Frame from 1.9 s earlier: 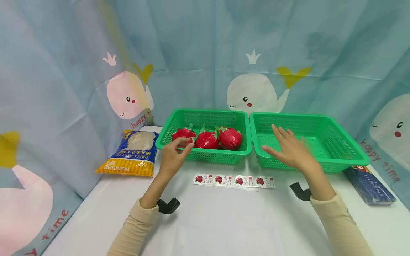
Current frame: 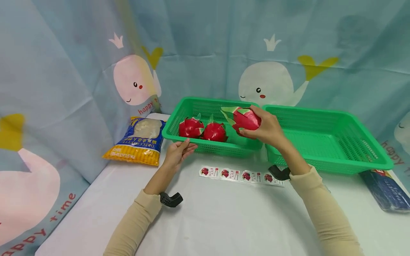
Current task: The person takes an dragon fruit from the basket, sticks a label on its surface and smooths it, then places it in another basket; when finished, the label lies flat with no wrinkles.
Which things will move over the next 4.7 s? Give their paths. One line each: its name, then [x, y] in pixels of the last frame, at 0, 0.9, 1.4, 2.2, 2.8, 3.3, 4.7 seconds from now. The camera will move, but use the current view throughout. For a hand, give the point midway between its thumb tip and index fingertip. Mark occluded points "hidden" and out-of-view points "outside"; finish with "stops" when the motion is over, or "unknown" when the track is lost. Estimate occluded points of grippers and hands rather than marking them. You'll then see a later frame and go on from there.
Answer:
red dragon fruit: [245, 121] [234, 204] stops
strip of sticker backing paper: [242, 176] [242, 176] [242, 176] [242, 176] [243, 176] [254, 174] [249, 175]
dragon fruit label sticker: [209, 172] [209, 172] [209, 172] [209, 172] [212, 168] [223, 169] [242, 162]
dragon fruit label sticker: [230, 174] [230, 174] [230, 174] [230, 174] [233, 173] [244, 172] [241, 174]
left hand: [185, 141] [185, 139] [185, 139] [194, 147] [201, 160] [213, 160] [209, 160]
right hand: [242, 120] [232, 209] [231, 201] [249, 174] [252, 182] [250, 173] [238, 157]

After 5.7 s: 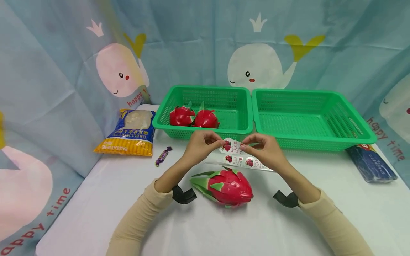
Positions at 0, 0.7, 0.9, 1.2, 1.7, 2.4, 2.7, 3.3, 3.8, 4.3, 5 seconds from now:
red dragon fruit: [227, 188] [227, 188] [227, 188] [227, 188] [229, 186] [228, 187] [229, 186] [225, 187] [225, 188] [243, 156] [324, 119]
dragon fruit label sticker: [231, 146] [240, 187] [241, 187] [238, 187] [238, 186] [235, 189] [236, 187] [234, 188] [231, 189] [253, 161] [325, 120]
left hand: [220, 143] [224, 190] [226, 192] [221, 192] [229, 192] [226, 191] [225, 190] [201, 144] [189, 129] stops
right hand: [238, 146] [241, 178] [240, 178] [238, 179] [239, 182] [244, 186] [242, 187] [225, 176] [212, 183] [235, 149] [324, 107]

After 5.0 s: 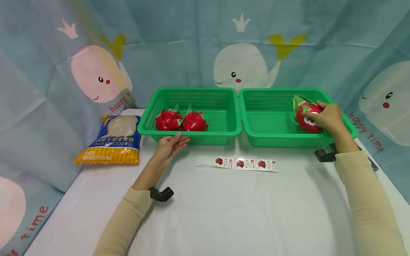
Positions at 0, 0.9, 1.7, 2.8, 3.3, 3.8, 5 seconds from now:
red dragon fruit: [194, 122] [194, 122] [194, 122] [197, 120] [211, 112] [220, 149] [222, 187]
dragon fruit label sticker: [311, 118] hidden [318, 123] stops
left hand: [177, 135] [176, 135] [162, 134] stops
right hand: [309, 105] [304, 111] [195, 112] [194, 118] [209, 107] [221, 146] [248, 158]

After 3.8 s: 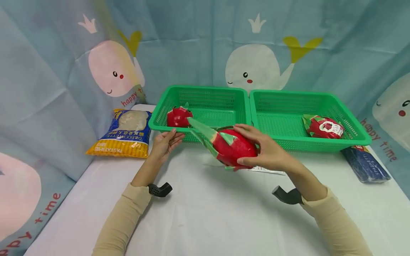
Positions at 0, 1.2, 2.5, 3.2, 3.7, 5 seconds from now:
red dragon fruit: [231, 147] [231, 185] stops
strip of sticker backing paper: [250, 168] [250, 168] [246, 156] [244, 155] [238, 157] [238, 162]
dragon fruit label sticker: [231, 161] [231, 161] [235, 154] [242, 155] [249, 152] [241, 151]
left hand: [171, 130] [173, 130] [221, 147] [229, 144] [220, 146] [229, 148]
right hand: [231, 145] [256, 158] [258, 159] [237, 152] [244, 144] [248, 150]

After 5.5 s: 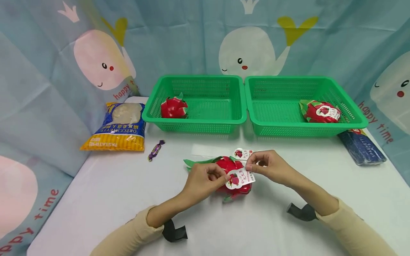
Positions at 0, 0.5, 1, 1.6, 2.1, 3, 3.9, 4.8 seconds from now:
red dragon fruit: [229, 175] [229, 175] [229, 175] [229, 177] [228, 177] [225, 179] [256, 137] [290, 112]
dragon fruit label sticker: [240, 178] [240, 178] [239, 177] [238, 180] [237, 180] [234, 182] [269, 145] [295, 114]
left hand: [223, 179] [222, 180] [234, 181] [225, 182] [222, 180] [167, 124] stops
right hand: [243, 171] [242, 171] [243, 168] [245, 182] [247, 188] [214, 173] [253, 125] [289, 102]

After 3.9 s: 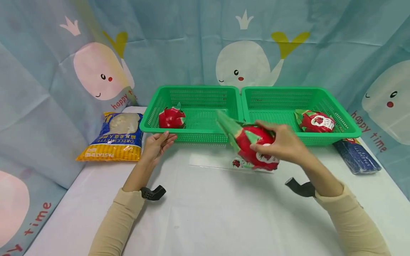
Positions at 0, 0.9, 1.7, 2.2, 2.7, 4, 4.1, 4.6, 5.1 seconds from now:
red dragon fruit: [254, 146] [286, 121] stops
red dragon fruit: [172, 119] [172, 119] [172, 119] [172, 119] [181, 117] [214, 139] [218, 167] [228, 184] [228, 185]
dragon fruit label sticker: [267, 154] [291, 122] stops
left hand: [164, 132] [164, 132] [171, 133] [158, 112] [171, 112] [206, 140] [210, 165] [224, 185] [224, 179]
right hand: [250, 134] [284, 111] [283, 126] [301, 144] [307, 143] [312, 138] [309, 139] [263, 155] [242, 161]

